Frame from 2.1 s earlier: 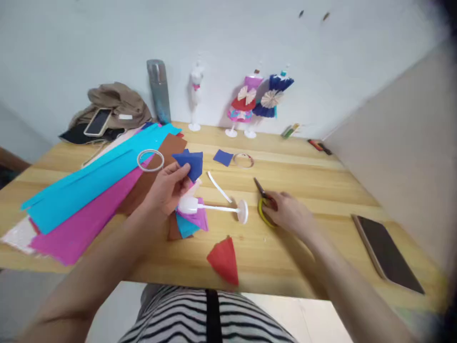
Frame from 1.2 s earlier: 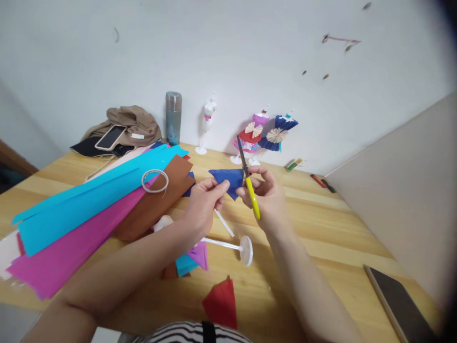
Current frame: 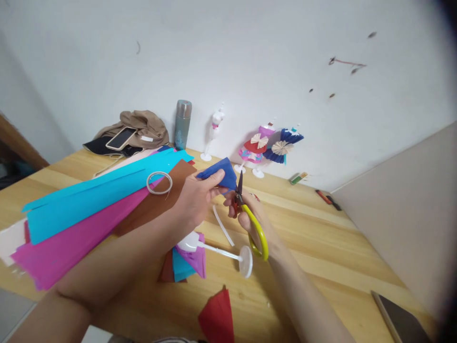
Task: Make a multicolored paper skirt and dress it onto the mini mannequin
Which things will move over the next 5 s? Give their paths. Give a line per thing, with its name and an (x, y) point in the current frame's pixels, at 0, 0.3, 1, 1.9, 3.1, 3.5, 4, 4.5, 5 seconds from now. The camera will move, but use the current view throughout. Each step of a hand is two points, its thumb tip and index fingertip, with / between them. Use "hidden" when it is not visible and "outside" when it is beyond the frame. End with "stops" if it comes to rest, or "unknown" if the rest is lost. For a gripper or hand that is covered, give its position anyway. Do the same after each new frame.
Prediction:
scissors with red and yellow handles: (245, 210) (243, 209) (242, 208) (246, 207) hidden (240, 209) (237, 209) (238, 208) (254, 209)
left hand: (227, 170)/(224, 171) (224, 169)/(221, 171) (222, 168)/(219, 170) (231, 177)/(228, 181) (224, 171)/(221, 172) (222, 168)/(217, 171) (219, 167)/(216, 171) stops
right hand: (234, 210)/(226, 203) (234, 211)/(224, 203) (223, 207)/(224, 203) (230, 206)/(230, 208) unknown

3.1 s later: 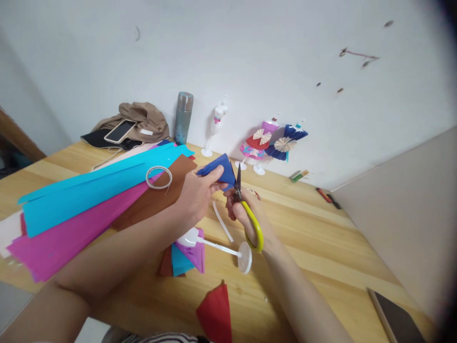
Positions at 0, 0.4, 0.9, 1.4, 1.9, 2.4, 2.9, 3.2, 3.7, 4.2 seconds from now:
scissors with red and yellow handles: hidden (241, 206) (238, 205) (240, 204) (255, 205) (253, 218) (250, 231) stops
folded dark blue paper triangle: (222, 171) (219, 169) (217, 169) (217, 170) (216, 167) (220, 167) (235, 194) (232, 196) (238, 197) (232, 218)
left hand: (227, 166)/(223, 167) (224, 163)/(219, 165) (221, 162)/(218, 166) (220, 162)/(218, 165) (223, 161)/(216, 164) (230, 165)/(225, 164) (241, 204)/(239, 204) (239, 201)/(237, 204) (239, 191)/(227, 194) (214, 140)/(221, 179)

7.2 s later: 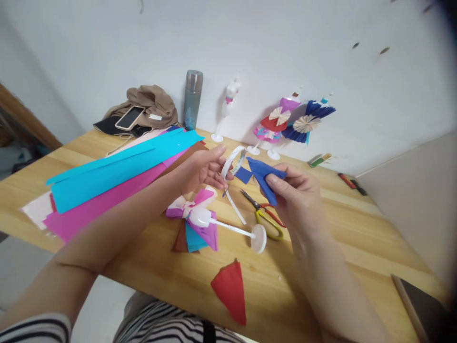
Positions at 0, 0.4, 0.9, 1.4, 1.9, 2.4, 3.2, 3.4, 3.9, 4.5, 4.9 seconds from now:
folded dark blue paper triangle: (266, 177) (263, 178) (265, 175) (262, 174) (257, 176) (258, 178) (236, 197) stops
white tape roll: (233, 164) (229, 162) (232, 161) (237, 164) (240, 164) (239, 163) (193, 143) (189, 135) (183, 141) (172, 153) (169, 152)
brown crepe paper sheet: (184, 158) (184, 158) (184, 158) (184, 158) (184, 158) (184, 158) (184, 158) (184, 158) (184, 158) (184, 158) (180, 174)
left hand: (229, 141)/(231, 169) (235, 162)/(229, 171) (233, 168)/(228, 178) (231, 174)/(231, 182) (232, 173)/(231, 184) (235, 171)/(228, 183) (193, 148)/(187, 153) (184, 139)/(183, 147) (182, 148)/(179, 153) (175, 158)/(173, 156) (192, 181)/(187, 172)
right hand: (262, 175)/(267, 178) (258, 176)/(264, 180) (260, 172)/(266, 176) (260, 170)/(264, 174) (259, 171)/(261, 176) (258, 170)/(263, 177) (237, 203)/(237, 204) (241, 232)/(240, 235) (241, 228)/(242, 233) stops

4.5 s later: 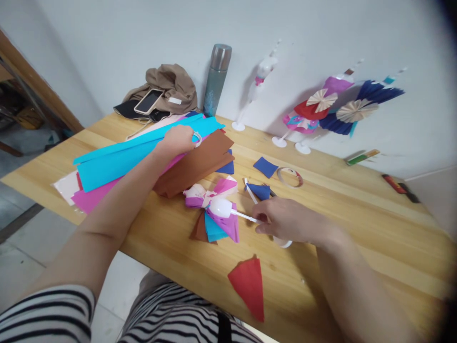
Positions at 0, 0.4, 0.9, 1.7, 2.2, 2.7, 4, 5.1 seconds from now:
red crepe paper piece: (248, 285) (248, 285) (248, 285) (252, 294) (290, 165) (305, 151) (300, 154) (298, 155)
mini mannequin with pink, blue and brown skirt: (222, 208) (222, 208) (228, 203) (230, 200) stops
left hand: (195, 144)/(191, 143) (211, 171)/(205, 160) unknown
right hand: (260, 226)/(262, 229) (262, 223)/(264, 230) (267, 217)/(269, 225) (255, 264)/(257, 281) (298, 167)/(314, 173) (312, 155)/(319, 163) (329, 153)/(341, 147) (315, 164)/(319, 155)

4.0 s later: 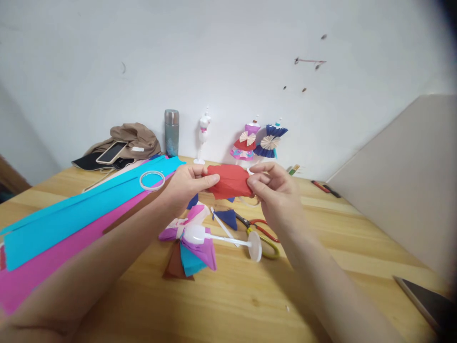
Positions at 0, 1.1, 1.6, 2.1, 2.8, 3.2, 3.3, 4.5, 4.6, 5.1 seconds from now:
red crepe paper piece: (230, 181) (229, 182) (230, 189) (231, 197) (226, 204) (229, 203) (229, 203) (225, 185) (227, 182) (224, 188)
left hand: (226, 177)/(221, 179) (226, 199)/(230, 165) (227, 185)/(218, 187) (234, 188)/(220, 192) (232, 189)/(223, 201) (227, 192)/(222, 199) (226, 191)/(221, 198) (232, 178)/(232, 198) (230, 181)/(229, 195) (233, 190)/(225, 196)
right hand: (246, 177)/(252, 172) (241, 187)/(241, 179) (258, 172)/(250, 180) (238, 183)/(242, 191) (237, 186)/(239, 201) (246, 182)/(240, 201) (231, 192)/(235, 198) (234, 194)/(227, 198) (231, 197)/(226, 198) (231, 202)/(230, 198)

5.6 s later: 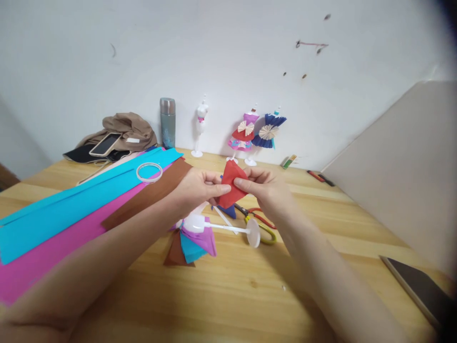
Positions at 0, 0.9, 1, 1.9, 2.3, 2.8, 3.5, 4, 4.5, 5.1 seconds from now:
scissors with red and yellow handles: (253, 217) (253, 217) (253, 217) (253, 217) (271, 204) (285, 194) (247, 195) stops
red crepe paper piece: (232, 184) (226, 194) (226, 196) (224, 195) (214, 160) (209, 153) (215, 160) stops
left hand: (232, 189)/(228, 193) (226, 172)/(219, 185) (230, 182)/(222, 189) (225, 199)/(223, 198) (220, 162)/(214, 161) (213, 153)/(208, 152) (219, 159)/(216, 162) (218, 161)/(217, 163) stops
right hand: (229, 181)/(235, 183) (222, 191)/(229, 194) (222, 192)/(229, 194) (230, 190)/(237, 196) unknown

